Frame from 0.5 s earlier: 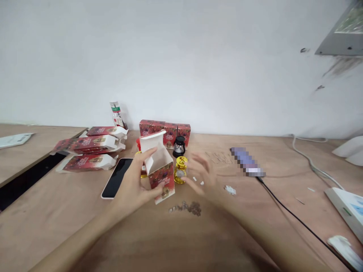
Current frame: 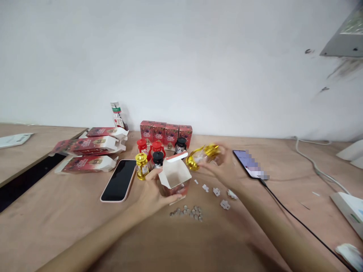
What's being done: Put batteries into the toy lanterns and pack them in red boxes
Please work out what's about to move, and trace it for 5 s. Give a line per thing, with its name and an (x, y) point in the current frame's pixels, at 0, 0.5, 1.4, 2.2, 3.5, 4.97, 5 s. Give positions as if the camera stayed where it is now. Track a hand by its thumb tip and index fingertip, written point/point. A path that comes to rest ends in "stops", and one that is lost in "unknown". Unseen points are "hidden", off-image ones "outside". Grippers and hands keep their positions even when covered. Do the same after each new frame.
red lantern box: (175, 178) hidden hidden (183, 176) (208, 136) (197, 140) (197, 140)
gold toy lantern: (202, 156) (189, 163) (187, 167) (188, 174) hidden hidden hidden
bunch of button batteries: (188, 212) (188, 212) (188, 212) (188, 212) (188, 212) (174, 215) (173, 215)
right hand: (199, 164)/(212, 143) (191, 162)/(200, 134) (184, 172)/(189, 166) (190, 164)/(198, 132) (211, 144)/(214, 126) (168, 223)/(162, 203) (167, 221)/(161, 203)

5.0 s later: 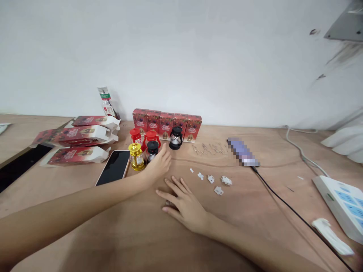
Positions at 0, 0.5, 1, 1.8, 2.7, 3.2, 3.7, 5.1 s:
black toy lantern: (152, 151) (173, 158) (158, 179) (161, 183) (158, 180) (158, 183) (157, 185) (159, 186)
bunch of button batteries: (169, 202) (173, 185) (176, 170) stops
left hand: (167, 165)/(175, 168) (177, 159)/(181, 153) (160, 186)/(160, 173) (163, 191)/(163, 173) (160, 189)/(162, 177) (161, 193)/(160, 172) (163, 195)/(160, 172) (167, 197)/(166, 174)
right hand: (163, 209)/(156, 192) (166, 173)/(158, 173) (181, 172)/(175, 170) (181, 178)/(178, 179) (188, 175)/(187, 175) (181, 181)/(177, 182) (173, 177)/(170, 178) (172, 182)/(170, 183)

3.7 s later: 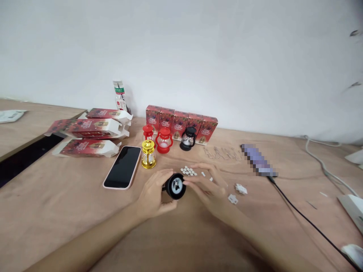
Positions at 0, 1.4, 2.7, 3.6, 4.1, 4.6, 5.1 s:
white battery cover: (225, 184) (225, 184) (224, 183) (183, 186) stops
left hand: (175, 196)/(175, 172) (181, 199)/(181, 175) (178, 194)/(178, 173) stops
right hand: (190, 178)/(185, 179) (189, 183)/(186, 185) (225, 182)/(220, 183) (189, 189)/(188, 190) (188, 194)/(193, 208) (187, 191)/(188, 203) (187, 190)/(188, 201)

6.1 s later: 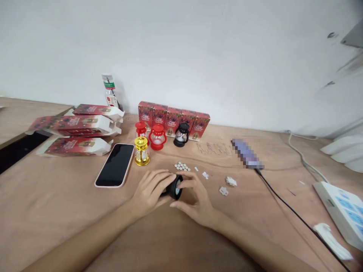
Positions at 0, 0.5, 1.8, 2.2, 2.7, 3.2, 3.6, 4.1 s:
white battery cover: (178, 187) hidden (173, 182) (173, 182) (173, 181) (175, 182) stops
small white plastic tab: (196, 168) (196, 168) (196, 168) (196, 168) (180, 181) stops
left hand: (175, 193)/(176, 177) (174, 186)/(167, 165) (172, 189)/(167, 172) stops
right hand: (172, 204)/(178, 190) (177, 194)/(185, 185) (200, 167)/(198, 170) (199, 169)/(197, 170) (181, 177)/(187, 181) (178, 179)/(183, 183) (178, 178)/(184, 183) (180, 176)/(184, 182)

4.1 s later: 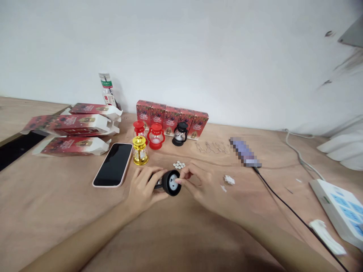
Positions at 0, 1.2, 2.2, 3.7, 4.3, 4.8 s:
black toy lantern: (168, 183) (169, 184) (169, 186) (167, 178) (167, 178) (160, 166)
thin wire lantern handle: hidden hidden hidden (225, 149) (230, 151) (182, 187)
left hand: (172, 189)/(166, 173) (173, 192)/(167, 175) (171, 192)/(169, 177) (165, 184)/(155, 169) (165, 183)/(157, 169) (154, 168)/(151, 161)
right hand: (178, 176)/(182, 181) (185, 182)/(182, 185) (180, 183)/(179, 189) (230, 147)/(232, 144) (235, 145)/(231, 146) (194, 183)/(192, 187)

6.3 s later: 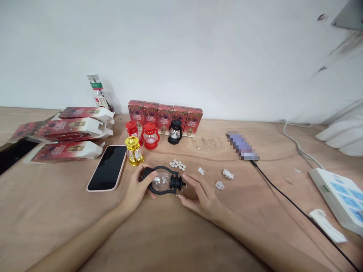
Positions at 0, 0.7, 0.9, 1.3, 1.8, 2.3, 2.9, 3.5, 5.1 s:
black toy lantern: (162, 181) (162, 181) (161, 181) (162, 182) (162, 182) (162, 182) (171, 185) (173, 197) (194, 173)
thin wire lantern handle: (184, 187) (183, 187) (183, 186) (182, 186) (182, 187) (182, 187) (195, 194) (183, 203) (203, 178)
red lantern box: (66, 151) (66, 151) (66, 151) (66, 151) (66, 151) (66, 151) (66, 151) (66, 151) (140, 197)
left hand: (160, 171)/(153, 172) (160, 172)/(153, 172) (160, 172)/(154, 172) (159, 173)/(154, 172) (159, 174)/(154, 172) (159, 175)/(154, 172) (169, 196)/(165, 179) (180, 213)/(174, 179) (154, 206)/(164, 203)
right hand: (182, 192)/(183, 174) (182, 192)/(180, 176) (182, 192)/(180, 176) (182, 193)/(180, 178) (182, 193)/(179, 178) (181, 191)/(180, 176) (196, 187)/(189, 180) (178, 213)/(185, 182) (177, 218)/(175, 207)

